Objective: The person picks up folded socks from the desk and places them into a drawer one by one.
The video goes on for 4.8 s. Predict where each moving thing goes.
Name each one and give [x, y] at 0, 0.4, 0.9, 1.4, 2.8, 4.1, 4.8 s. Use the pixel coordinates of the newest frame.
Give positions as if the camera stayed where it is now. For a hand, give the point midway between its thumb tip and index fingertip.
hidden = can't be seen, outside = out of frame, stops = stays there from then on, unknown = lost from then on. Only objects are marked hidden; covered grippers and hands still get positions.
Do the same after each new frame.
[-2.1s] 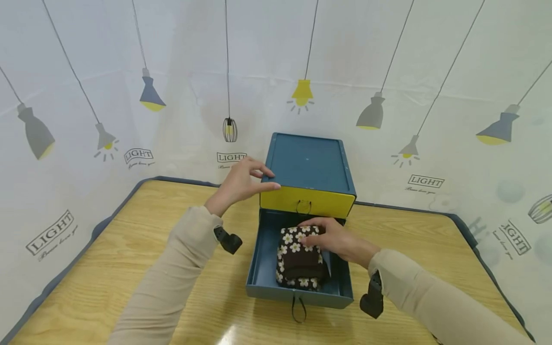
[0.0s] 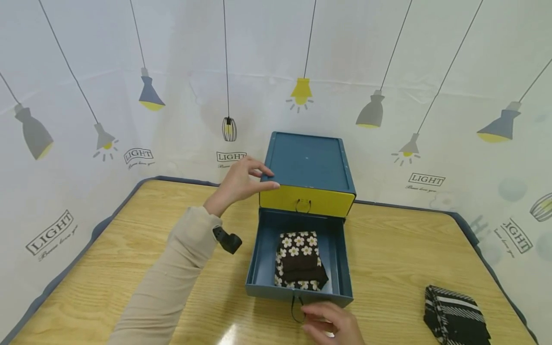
blue drawer with loop handle: [299, 260] [300, 259] [301, 244] [302, 226] stops
yellow drawer with loop handle: hidden hidden hidden [289, 244] [296, 241] [297, 273] [296, 275]
right hand: [300, 309] [299, 311] [301, 280] [301, 246] [295, 247] [293, 320] [370, 284]

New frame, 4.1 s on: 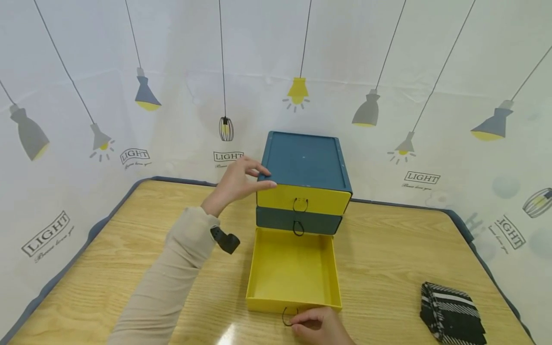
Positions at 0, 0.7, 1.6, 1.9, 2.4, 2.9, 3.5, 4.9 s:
folded black and white plaid socks: [451, 313] [451, 313] [451, 313] [450, 311] [450, 311] [436, 300] [338, 267] [293, 272]
right hand: [291, 318] [366, 281] [438, 279] [440, 281] [439, 283] [427, 271] [337, 240] [295, 289]

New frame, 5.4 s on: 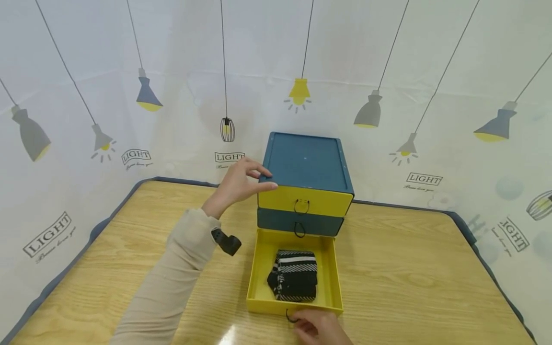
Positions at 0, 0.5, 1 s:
yellow drawer with loop handle: [295, 274] [295, 268] [294, 253]
right hand: [290, 318] [288, 309] [290, 275]

